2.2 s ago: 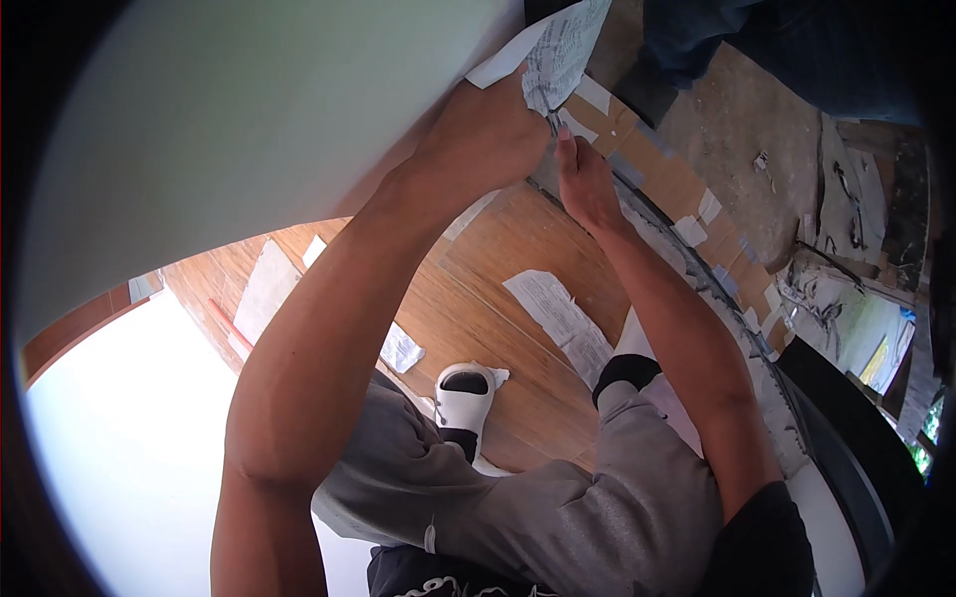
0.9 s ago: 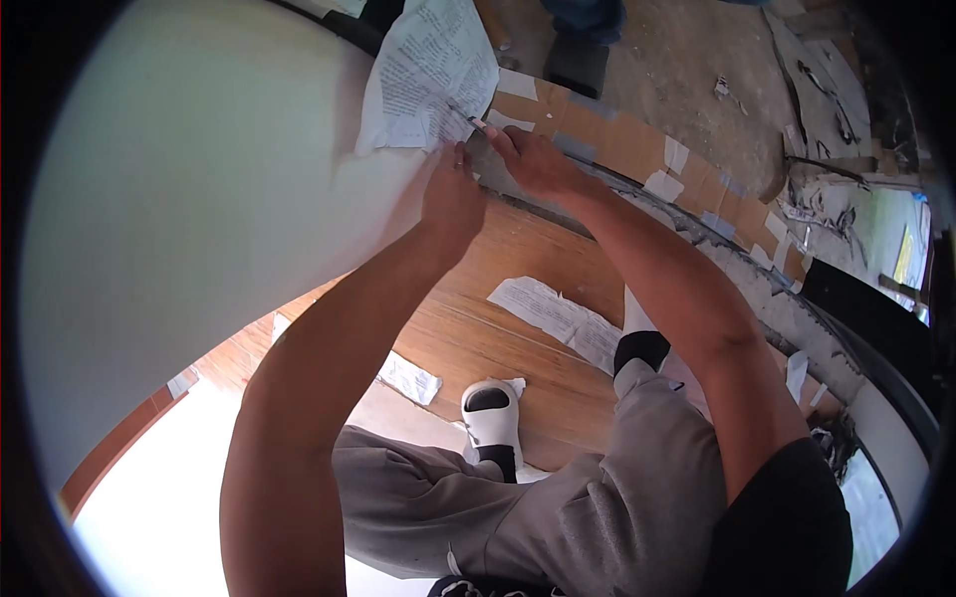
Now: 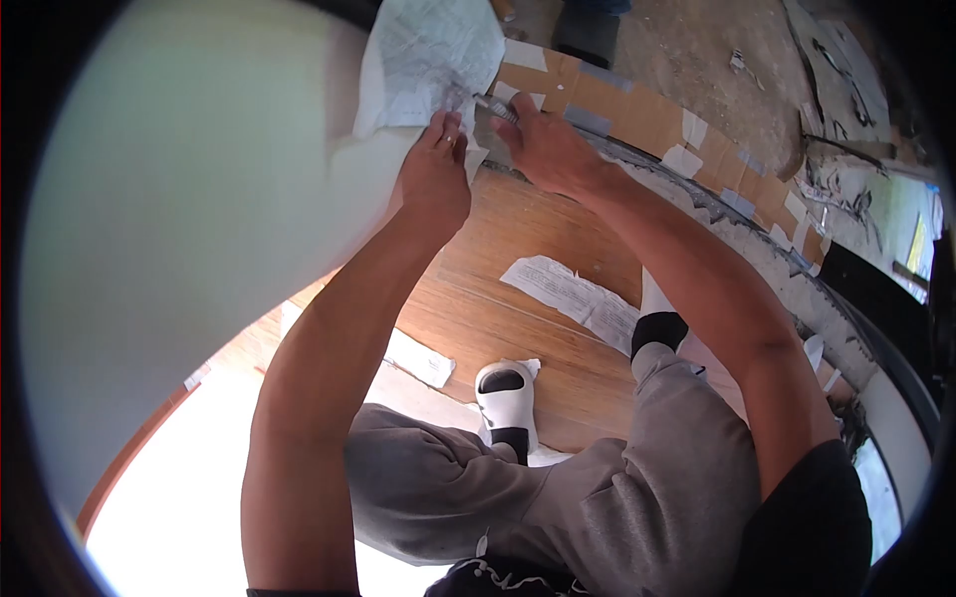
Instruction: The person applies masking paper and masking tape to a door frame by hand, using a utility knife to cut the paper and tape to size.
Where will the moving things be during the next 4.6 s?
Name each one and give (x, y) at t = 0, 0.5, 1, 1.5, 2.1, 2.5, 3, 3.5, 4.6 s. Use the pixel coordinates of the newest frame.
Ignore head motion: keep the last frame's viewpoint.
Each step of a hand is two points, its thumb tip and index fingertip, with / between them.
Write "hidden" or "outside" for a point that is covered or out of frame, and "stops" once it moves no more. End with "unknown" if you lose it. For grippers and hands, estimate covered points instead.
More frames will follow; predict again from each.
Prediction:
utility knife: (505, 110) (497, 113) (506, 120) (513, 130) (512, 129) (514, 132) (509, 126) (507, 124) (551, 184)
printed masking paper sheet: (430, 63) (440, 73) (443, 74) (439, 78) (438, 83) (441, 83) (439, 84) (441, 86) (445, 77)
right hand: (501, 123)/(520, 120) (517, 139)/(516, 122) (512, 137)/(520, 122) (521, 152)/(529, 137) (518, 150)/(525, 137) (519, 152)/(526, 137) (513, 141)/(521, 129) (510, 138)/(520, 131) (497, 144)/(513, 162)

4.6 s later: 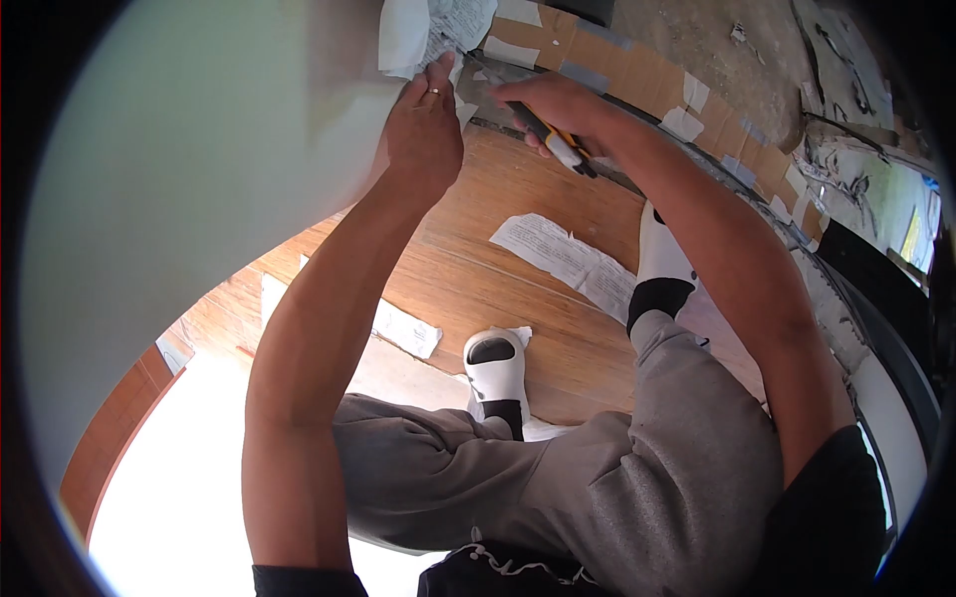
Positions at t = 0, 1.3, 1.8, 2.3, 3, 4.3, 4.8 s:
utility knife: (547, 137) (526, 120) (514, 110) (549, 133) (516, 105) (461, 64) (457, 39)
printed masking paper sheet: (433, 28) (426, 27) (428, 26) (432, 24) outside outside outside
left hand: (439, 123)/(439, 82) (439, 123)/(440, 86) (440, 117)/(440, 82) (438, 126)/(440, 83) (445, 86)/(415, 43) (434, 113)/(393, 41) (440, 119)/(407, 61)
right hand: (489, 93)/(505, 115) (480, 77)/(490, 103) (468, 65)/(481, 96) (486, 73)/(512, 114) (463, 52)/(473, 88) (473, 102)/(469, 33) (470, 78)/(461, 12)

